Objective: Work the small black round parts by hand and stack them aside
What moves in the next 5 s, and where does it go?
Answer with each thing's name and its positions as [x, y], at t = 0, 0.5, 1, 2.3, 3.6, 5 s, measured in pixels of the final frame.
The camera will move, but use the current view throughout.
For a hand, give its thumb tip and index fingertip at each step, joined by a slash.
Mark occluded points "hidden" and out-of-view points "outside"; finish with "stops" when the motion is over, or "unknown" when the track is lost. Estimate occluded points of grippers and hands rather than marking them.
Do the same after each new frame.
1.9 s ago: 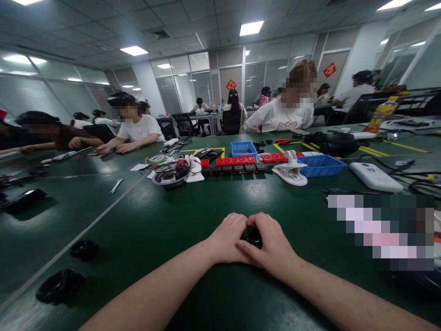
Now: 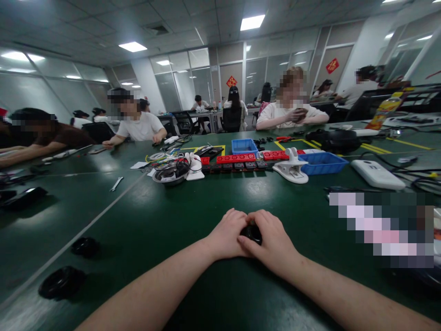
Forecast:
left hand: [257, 254]/[256, 227] [250, 249]/[252, 236] [253, 255]/[259, 227] [252, 255]/[259, 233] [249, 256]/[258, 233] [255, 259]/[260, 228]
right hand: [243, 237]/[246, 226] [255, 239]/[244, 235] [254, 242]/[243, 231] [259, 248]/[245, 248] [256, 246]/[241, 242] [251, 244]/[242, 234]

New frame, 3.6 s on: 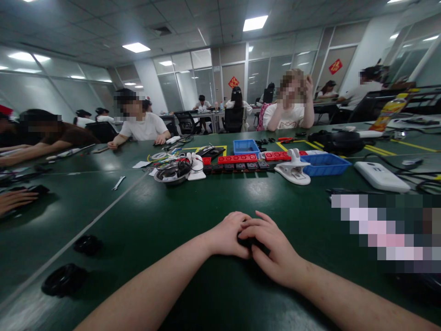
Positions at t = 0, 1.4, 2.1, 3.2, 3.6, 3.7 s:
small black round part: [250, 240] [253, 240] [253, 231] [257, 240] stops
left hand: [250, 257]/[260, 235] [256, 260]/[261, 229] [257, 247]/[252, 229] [269, 262]/[248, 206] [262, 251]/[248, 232] [258, 247]/[248, 238]
right hand: [258, 248]/[243, 243] [252, 245]/[243, 235] [248, 230]/[253, 223] [270, 215]/[265, 211] [248, 235]/[255, 221] [247, 239]/[252, 228]

